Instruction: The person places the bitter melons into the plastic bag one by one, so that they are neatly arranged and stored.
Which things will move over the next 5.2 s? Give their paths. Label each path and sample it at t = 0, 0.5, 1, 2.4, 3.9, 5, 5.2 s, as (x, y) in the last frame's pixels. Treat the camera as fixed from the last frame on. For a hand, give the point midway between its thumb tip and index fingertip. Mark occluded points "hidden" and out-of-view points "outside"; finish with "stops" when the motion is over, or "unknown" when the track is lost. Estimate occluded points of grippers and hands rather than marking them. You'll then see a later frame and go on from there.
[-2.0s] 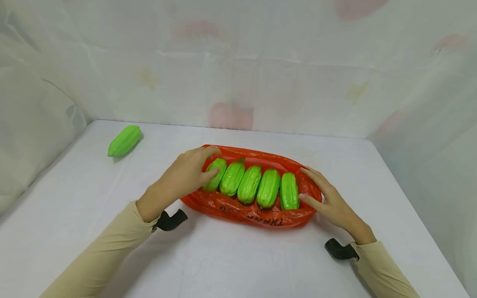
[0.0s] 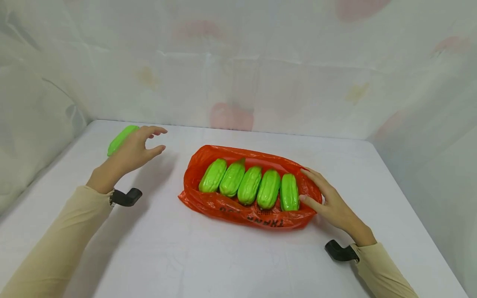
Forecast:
green bitter melon: (123, 140) (123, 140) (123, 140) (128, 140) (146, 142) (168, 141) (171, 141)
left hand: (159, 140) (148, 138) (139, 135) (121, 140) (143, 141) (165, 143) (168, 143)

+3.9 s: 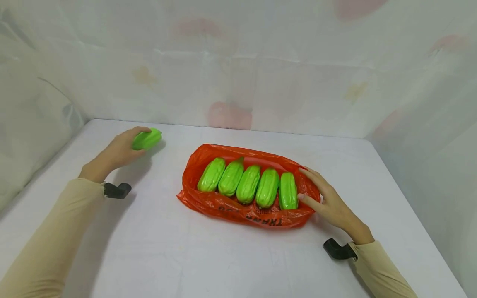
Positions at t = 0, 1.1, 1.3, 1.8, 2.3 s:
green bitter melon: (144, 141) (166, 140) (169, 140) (175, 139) (189, 142)
left hand: (141, 140) (163, 142) (166, 142) (172, 142) (184, 145)

